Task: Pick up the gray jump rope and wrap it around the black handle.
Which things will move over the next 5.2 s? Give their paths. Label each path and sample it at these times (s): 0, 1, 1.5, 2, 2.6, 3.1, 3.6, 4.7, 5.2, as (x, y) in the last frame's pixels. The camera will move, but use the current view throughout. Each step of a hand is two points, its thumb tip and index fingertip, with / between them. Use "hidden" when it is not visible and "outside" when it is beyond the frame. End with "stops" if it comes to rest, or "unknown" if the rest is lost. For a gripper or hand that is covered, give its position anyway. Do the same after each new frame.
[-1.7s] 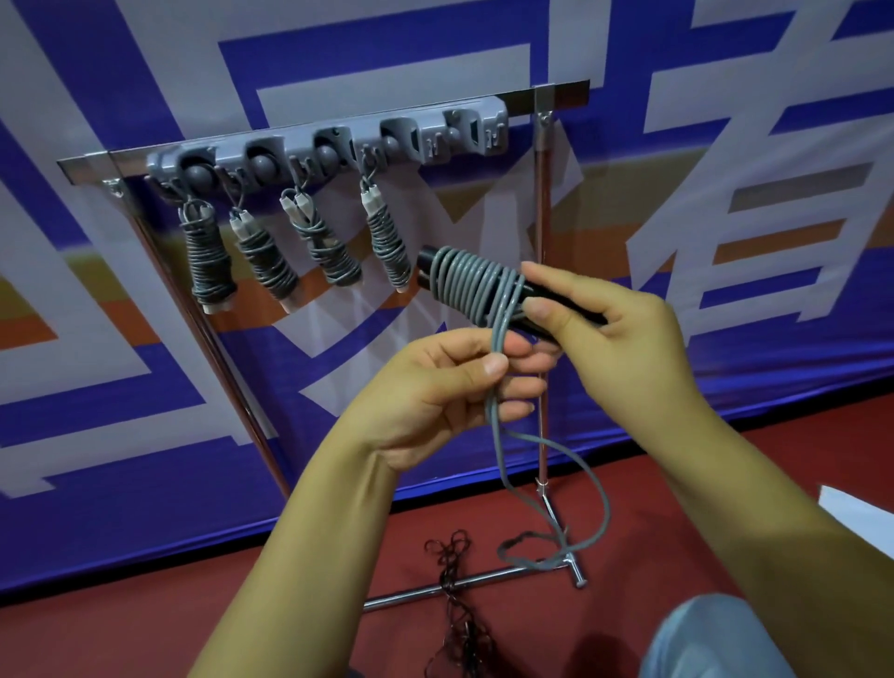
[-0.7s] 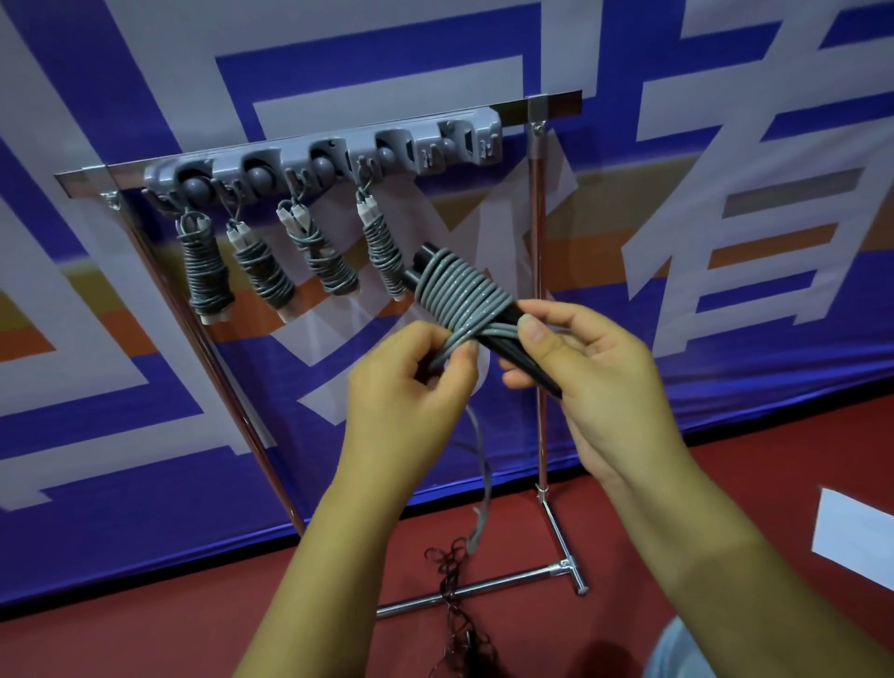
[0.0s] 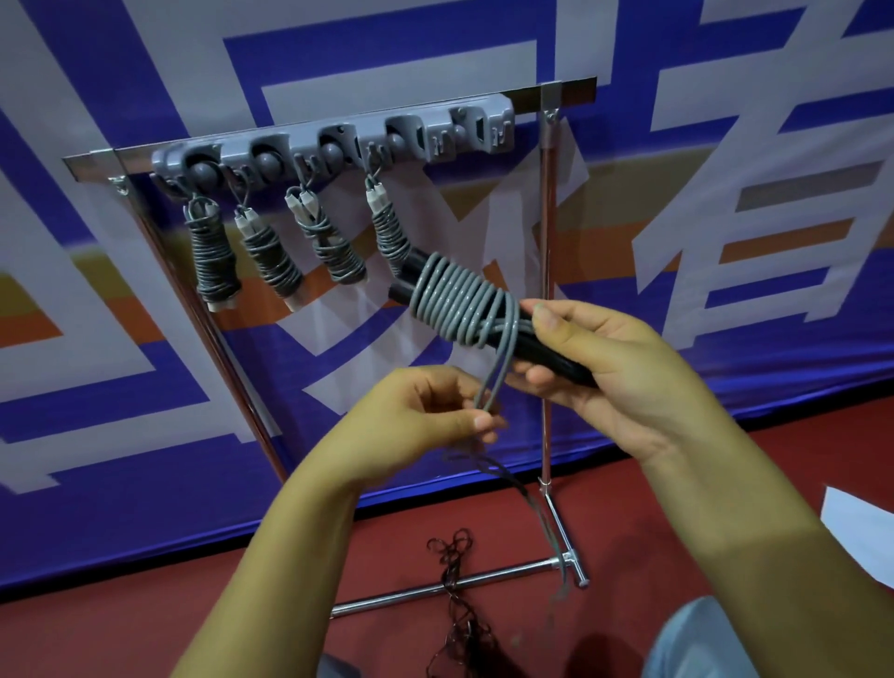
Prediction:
gray jump rope with black handles: (483, 316) (493, 422) (493, 454) (479, 377) (480, 355) (483, 330) (506, 340) (502, 334) (489, 345)
left hand: (482, 420)/(488, 413) (486, 415)/(487, 408) (480, 379)/(465, 378) (508, 391)/(459, 391) (498, 376)/(466, 390) (475, 371)/(458, 386) (500, 366)/(528, 394) (491, 360)/(520, 392) (497, 430)/(484, 414)
right hand: (533, 319)/(503, 315) (534, 399)/(501, 389) (508, 445)/(521, 429) (499, 393)/(506, 380) (497, 371)/(508, 334) (503, 358)/(512, 343) (533, 353)/(535, 336) (530, 339)/(532, 327) (531, 343)/(525, 342)

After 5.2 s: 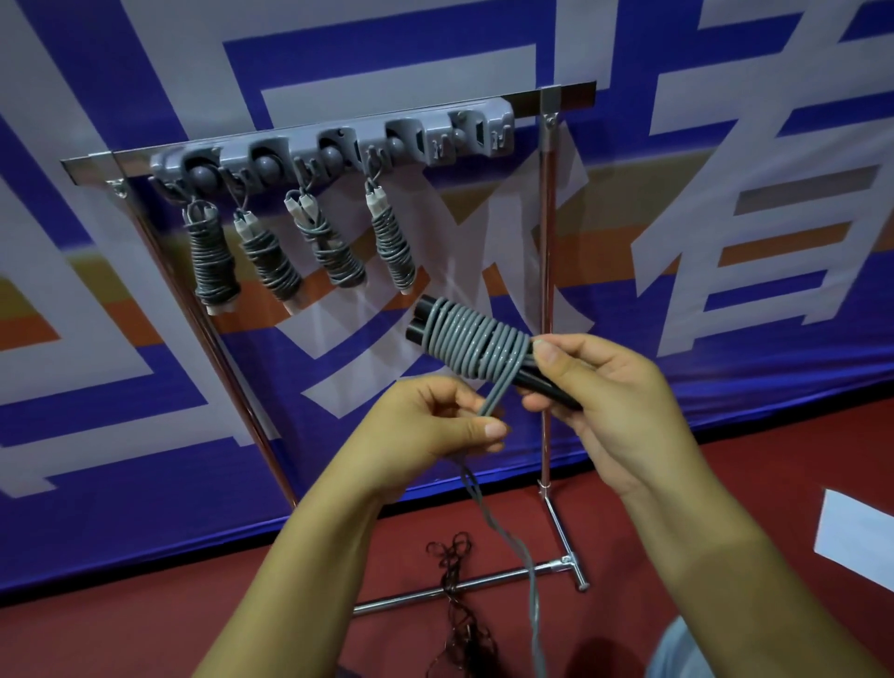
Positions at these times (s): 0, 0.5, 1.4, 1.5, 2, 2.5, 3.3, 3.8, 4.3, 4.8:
gray jump rope with black handles: (490, 350) (475, 396) (485, 462) (483, 444) (488, 367) (481, 345) (483, 331) (469, 349) (461, 362) (460, 375)
left hand: (498, 435)/(485, 419) (465, 425)/(470, 417) (469, 393)/(435, 387) (460, 392)/(434, 390) (507, 406)/(473, 441) (484, 387)/(460, 423) (512, 405)/(521, 378) (501, 383)/(539, 380) (509, 444)/(516, 424) (493, 461)/(496, 444)
right hand: (532, 348)/(526, 346) (528, 382)/(502, 381) (497, 444)/(520, 436) (493, 425)/(512, 414) (514, 365)/(514, 362) (514, 345)/(509, 342) (514, 327)/(512, 310) (500, 344)/(501, 323) (492, 355)/(494, 338) (490, 367)/(491, 357)

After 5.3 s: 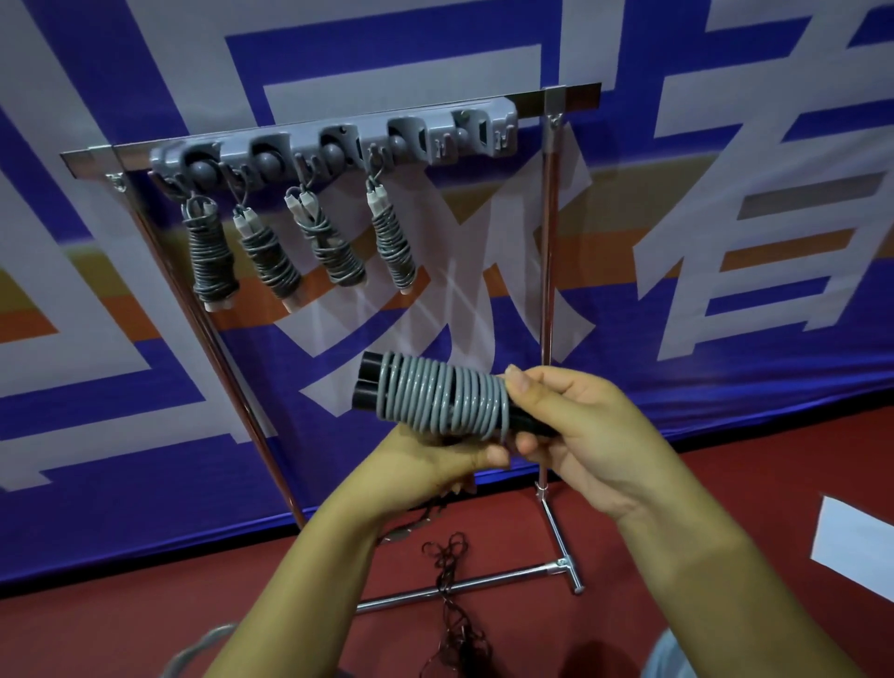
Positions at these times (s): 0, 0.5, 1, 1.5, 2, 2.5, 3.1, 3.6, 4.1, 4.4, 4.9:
gray jump rope with black handles: (455, 401) (457, 412) (462, 477) (465, 476) (491, 431) (492, 381) (468, 336) (502, 313) (495, 334) (486, 348) (494, 332)
left hand: (521, 457)/(506, 439) (492, 457)/(489, 450) (497, 427)/(481, 415) (475, 425)/(456, 429) (481, 415)/(463, 440) (482, 418)/(508, 433) (477, 393)/(450, 406) (454, 363)/(473, 354) (474, 425)/(506, 456) (506, 433)/(478, 430) (507, 428)/(511, 422)
right hand: (507, 376)/(481, 397) (499, 384)/(479, 406) (481, 446)/(507, 444) (474, 446)/(488, 440) (500, 432)/(509, 401) (517, 371)/(530, 356) (487, 331)/(496, 309) (527, 313)/(540, 295) (536, 330)/(531, 318) (513, 350)/(528, 322) (537, 348)/(539, 319)

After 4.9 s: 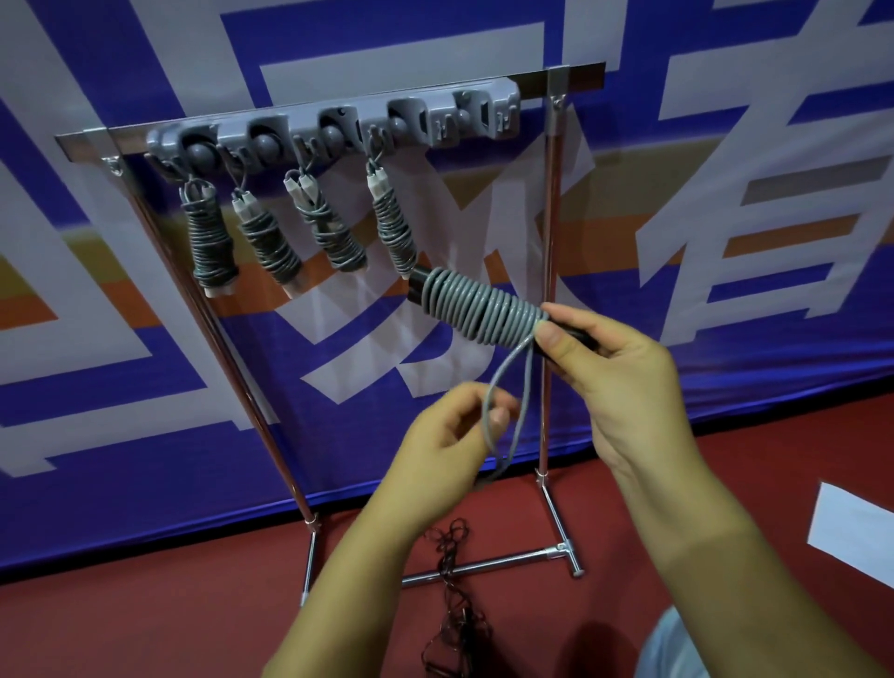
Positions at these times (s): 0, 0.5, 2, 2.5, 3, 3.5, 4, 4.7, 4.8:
gray jump rope with black handles: (496, 315) (485, 329) (441, 409) (442, 453) (477, 522) (473, 475) (473, 471) (493, 417) (491, 413)
left hand: (509, 410)/(513, 405) (517, 358)/(556, 376) unknown
right hand: (540, 329)/(542, 301) (522, 336)/(533, 306) (515, 369)/(486, 375) (503, 406)/(498, 397) (476, 456)/(491, 439) (487, 394)/(512, 383) (472, 404)/(522, 395) (457, 379)/(503, 371) (457, 367)/(504, 364)

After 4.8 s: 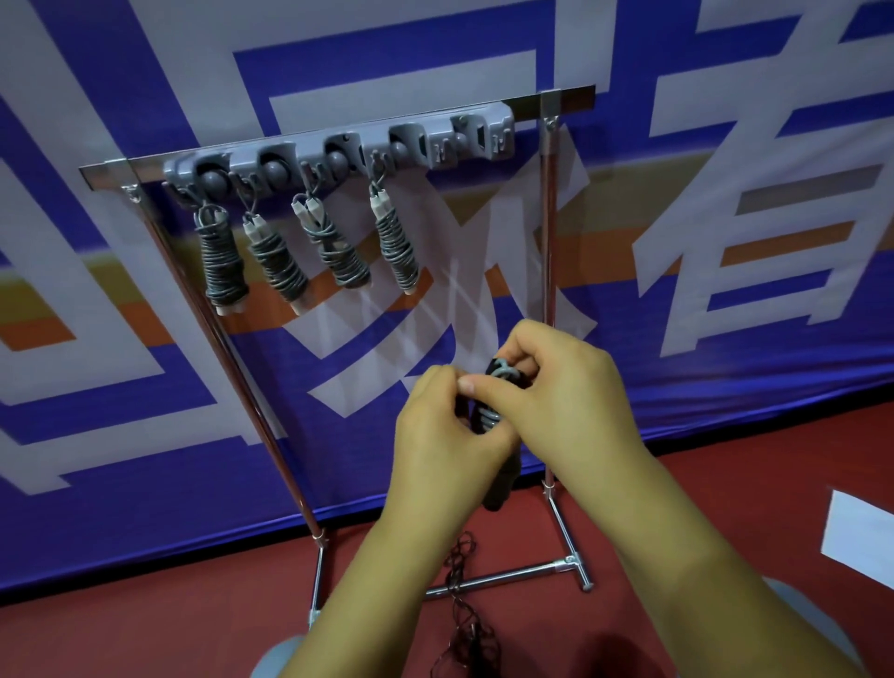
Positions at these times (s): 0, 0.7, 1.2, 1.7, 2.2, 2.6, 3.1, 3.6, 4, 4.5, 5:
gray jump rope with black handles: (489, 419) (512, 424) (511, 399) (514, 382) (512, 421) (514, 420) (509, 405) (514, 408) (519, 409) (513, 416) (509, 426)
left hand: (509, 409)/(481, 408) (498, 402)/(501, 350) (479, 397)/(466, 384) (496, 344)/(486, 368) (474, 362)/(506, 341) (473, 396)/(481, 349) (467, 374)/(462, 375) (477, 348)/(498, 351) (481, 338)/(490, 312) (469, 341)/(469, 336) (457, 325)/(482, 321)
right hand: (456, 376)/(501, 373) (507, 400)/(470, 407) (495, 401)/(498, 382) (483, 390)/(509, 375) (523, 385)/(464, 393) (505, 407)/(494, 382) (519, 407)/(511, 359) (493, 425)/(516, 379) (502, 419)/(511, 321) (496, 423)/(489, 343) (526, 408)/(474, 415)

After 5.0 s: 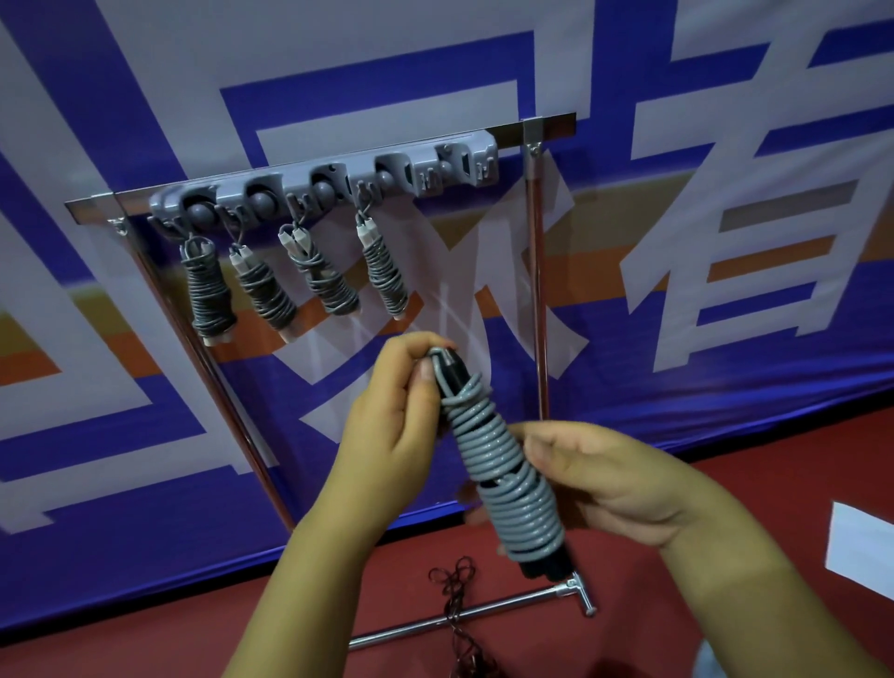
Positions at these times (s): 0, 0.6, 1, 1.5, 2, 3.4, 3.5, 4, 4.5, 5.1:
gray jump rope with black handles: (496, 464) (509, 456) (501, 448) (511, 429) (521, 410) (526, 426) (528, 428) (529, 460) (517, 467) (482, 419)
left hand: (440, 361)/(465, 356) (454, 423)/(479, 418) (436, 405)/(429, 407) (473, 421)/(449, 413) (471, 416)/(465, 434) (515, 397)/(487, 414) (496, 385)/(505, 399) (484, 396)/(461, 354) (515, 417)/(502, 364) (454, 343)/(418, 310)
right hand: (511, 447)/(461, 450) (509, 469)/(491, 450) (491, 461)/(487, 432) (507, 447)/(508, 410) (498, 433)/(527, 406) (535, 425)/(499, 409) (551, 434)/(495, 414) (508, 430)/(453, 426) (515, 445)/(462, 444) (460, 398)/(462, 357)

